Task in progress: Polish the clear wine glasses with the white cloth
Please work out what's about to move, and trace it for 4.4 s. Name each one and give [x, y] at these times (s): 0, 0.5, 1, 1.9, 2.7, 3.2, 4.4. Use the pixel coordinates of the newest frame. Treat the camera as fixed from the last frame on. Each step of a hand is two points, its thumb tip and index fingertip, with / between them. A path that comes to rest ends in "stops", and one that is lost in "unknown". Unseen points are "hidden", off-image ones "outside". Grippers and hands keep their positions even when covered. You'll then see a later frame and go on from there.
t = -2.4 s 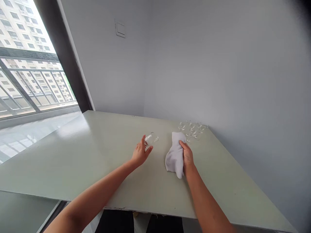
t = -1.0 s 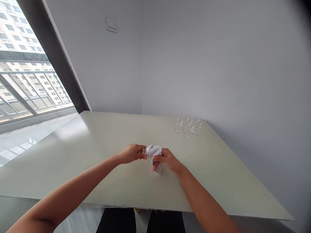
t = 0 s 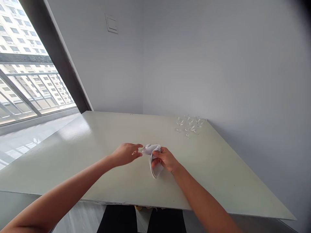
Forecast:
white cloth: [154, 158] [148, 165] [164, 142] [165, 141] [157, 150] [156, 153] hidden
clear wine glass: [145, 150] [139, 160] [137, 145] [158, 142] [160, 136] [145, 139] [138, 135]
left hand: [143, 155]/[143, 152] [138, 161]/[133, 167] [135, 151]/[132, 157] [153, 147]/[156, 141] [158, 143]/[159, 137] [147, 137]/[147, 137] [145, 137]/[136, 130]
right hand: [154, 152]/[151, 155] [147, 172]/[144, 173] [160, 150]/[159, 151] [169, 139]/[165, 138] [162, 145]/[159, 145] [158, 146]/[157, 147] unknown

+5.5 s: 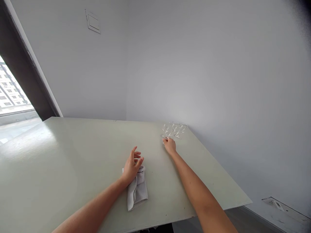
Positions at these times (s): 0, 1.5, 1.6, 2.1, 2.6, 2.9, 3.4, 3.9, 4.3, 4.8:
white cloth: [138, 189] [141, 172] [143, 174] [132, 176] [145, 152] [143, 136] [93, 131] outside outside [48, 182]
left hand: [141, 157]/[137, 147] [132, 161]/[132, 161] [132, 156]/[132, 157] [134, 160]/[136, 152] [152, 155]/[151, 146] [149, 139]/[147, 133] [102, 131]/[99, 127] [17, 158]/[4, 155] outside [66, 177]/[64, 166]
right hand: [164, 139]/[163, 142] [147, 163]/[144, 158] [149, 164]/[146, 156] [163, 155]/[160, 151] [157, 160]/[154, 159] [152, 166]/[148, 169] [152, 167]/[149, 170] [152, 168]/[149, 171] [151, 169]/[147, 172] [149, 171]/[145, 175]

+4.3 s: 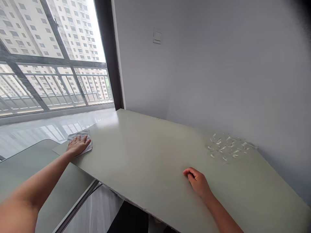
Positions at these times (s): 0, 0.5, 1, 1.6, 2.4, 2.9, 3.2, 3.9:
white cloth: [80, 142] [117, 147] [170, 177] [183, 140] [195, 137] [187, 165] [201, 186] outside
left hand: [91, 139]/[86, 136] [125, 149]/[124, 141] [166, 180]/[165, 166] [158, 183]/[159, 175] [161, 180]/[162, 177] [162, 184]/[162, 180] [162, 185]/[163, 181] [164, 184]/[165, 183]
right hand: [189, 175]/[184, 175] [187, 175]/[182, 177] [170, 186]/[166, 177] [175, 140]/[181, 136] [186, 135]/[192, 132] [180, 172]/[181, 159] [195, 195]/[192, 176] outside

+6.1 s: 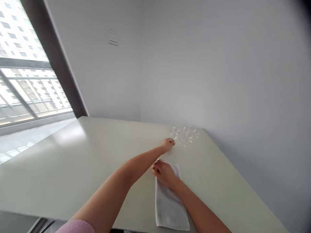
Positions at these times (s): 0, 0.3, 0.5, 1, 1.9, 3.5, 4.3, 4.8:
clear wine glass: [173, 137] [134, 133] [108, 128] [104, 127] [98, 125] stops
clear wine glass: hidden hidden hidden hidden [175, 133] [91, 131] stops
clear wine glass: hidden hidden hidden hidden hidden hidden [186, 136] [146, 138]
left hand: [175, 143]/[174, 142] [137, 135]/[137, 135] [116, 129]/[116, 130] unknown

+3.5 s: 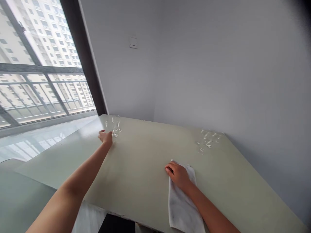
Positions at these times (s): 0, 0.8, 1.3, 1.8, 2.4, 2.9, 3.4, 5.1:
clear wine glass: hidden [204, 140] [161, 138] [107, 136] [105, 134] stops
clear wine glass: hidden hidden hidden hidden hidden [204, 137] [146, 146] [97, 141]
left hand: [114, 132]/[109, 129] [209, 150]/[203, 141] [164, 143]/[163, 142] [113, 137]/[111, 136] [110, 138]/[107, 136] [112, 149]/[111, 145] [139, 156]/[140, 152] [82, 150]/[73, 148]
right hand: [168, 168]/[165, 171] [170, 169]/[169, 173] [167, 169]/[164, 170] [167, 169]/[164, 171] [179, 154]/[177, 153] [192, 138]/[196, 139] [141, 157]/[140, 157] unknown

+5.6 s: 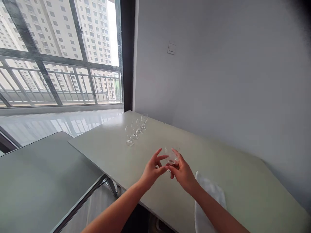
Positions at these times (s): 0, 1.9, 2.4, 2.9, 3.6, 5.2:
white cloth: [210, 202] [169, 156] [204, 147] [277, 201] [204, 217] [203, 179]
clear wine glass: [144, 121] [144, 121] [144, 121] [144, 121] [144, 121] [158, 129]
clear wine glass: [172, 157] [123, 140] stops
left hand: [166, 166]/[161, 150] [152, 180]/[152, 176] unknown
right hand: [170, 165]/[172, 150] [159, 153]/[159, 144] [197, 142]/[199, 139] [262, 185]/[264, 181] [191, 206]/[188, 187] [201, 170]/[194, 167]

